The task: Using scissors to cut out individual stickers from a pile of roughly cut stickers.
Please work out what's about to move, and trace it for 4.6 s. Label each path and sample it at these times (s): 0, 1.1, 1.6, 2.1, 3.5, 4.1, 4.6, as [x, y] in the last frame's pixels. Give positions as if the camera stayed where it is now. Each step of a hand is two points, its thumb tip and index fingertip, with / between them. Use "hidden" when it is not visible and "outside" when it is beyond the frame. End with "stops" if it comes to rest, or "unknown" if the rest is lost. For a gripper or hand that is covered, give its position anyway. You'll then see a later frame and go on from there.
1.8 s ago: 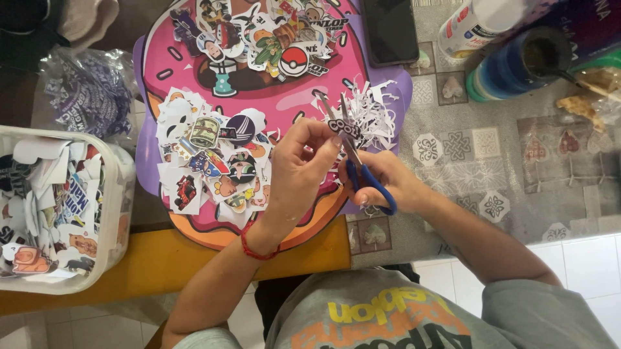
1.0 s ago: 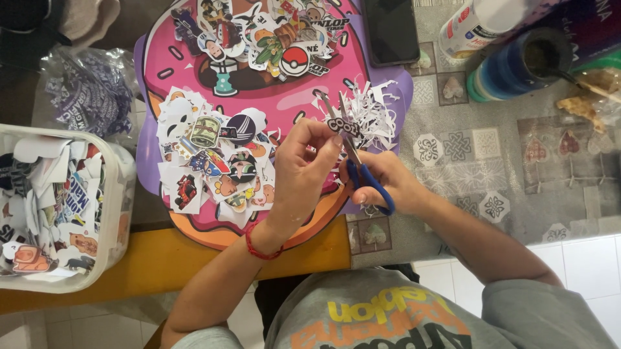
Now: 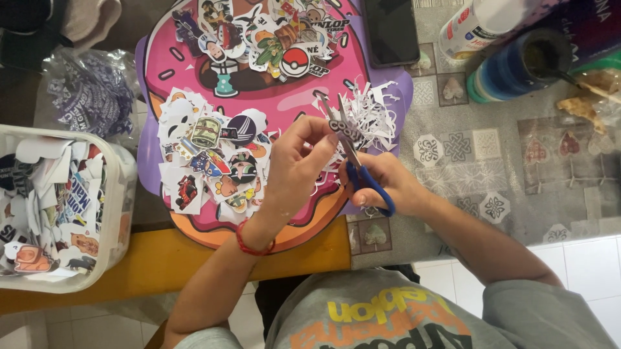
blue-handled scissors: [352, 155] [393, 144] [403, 136] [402, 136] [353, 162] [346, 163] [345, 162]
black-and-white lettered sticker: [343, 128] [360, 152] [366, 144] [346, 135] [318, 104] [316, 112] [317, 123]
left hand: [334, 140]/[339, 139] [345, 154]/[341, 154] [356, 148]/[360, 147] [331, 128]/[332, 126] [302, 110]/[305, 112] [302, 117]/[307, 121] [310, 125]/[314, 128]
right hand: [350, 200]/[348, 187] [352, 164]/[364, 146] [363, 153]/[374, 136] [361, 166]/[365, 150] [351, 202]/[351, 198] [338, 204]/[345, 193] [338, 203]/[347, 190]

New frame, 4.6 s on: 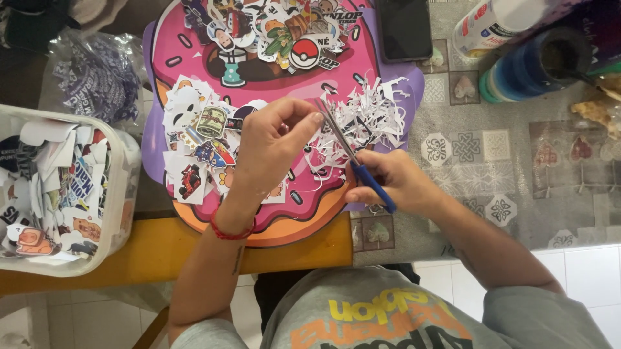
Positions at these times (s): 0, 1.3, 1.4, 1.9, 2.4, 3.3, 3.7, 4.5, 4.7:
blue-handled scissors: [351, 158] [353, 158] [353, 159] [352, 158] [354, 158] [418, 117] [419, 119] [406, 130] [411, 128]
black-and-white lettered sticker: [325, 116] [331, 123] [331, 124] [330, 123] [330, 124] [348, 122] [368, 129] stops
left hand: [318, 119]/[321, 122] [327, 127]/[325, 133] [328, 128]/[325, 133] [327, 129]/[325, 134] [327, 129]/[324, 135] [333, 118]/[337, 116] [353, 133]/[358, 131] [347, 130]/[349, 130] [346, 128]/[348, 128]
right hand: [342, 199]/[352, 186] [343, 198]/[355, 184] [342, 198]/[352, 184] [343, 201]/[353, 185] [344, 198]/[355, 185] [375, 144]/[384, 117] [373, 140]/[389, 117] [379, 140]/[391, 123] [380, 139]/[391, 123]

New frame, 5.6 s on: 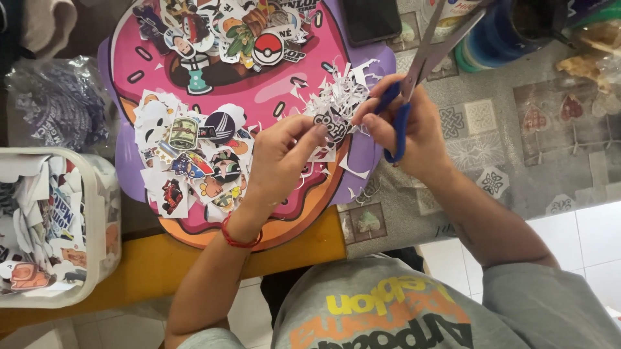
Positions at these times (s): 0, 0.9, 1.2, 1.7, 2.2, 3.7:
blue-handled scissors: [406, 93] [391, 107] [387, 111] [382, 124] [385, 113] [401, 130]
left hand: [322, 129]/[325, 141] [325, 125]/[334, 145] [330, 135]/[332, 142] [325, 138]/[329, 147] [319, 129]/[327, 123] outside/[190, 6]
right hand: [358, 115]/[368, 92] [355, 124]/[367, 103] [354, 128]/[365, 108] [352, 131]/[363, 115] [355, 124]/[367, 105] [360, 152]/[372, 128]

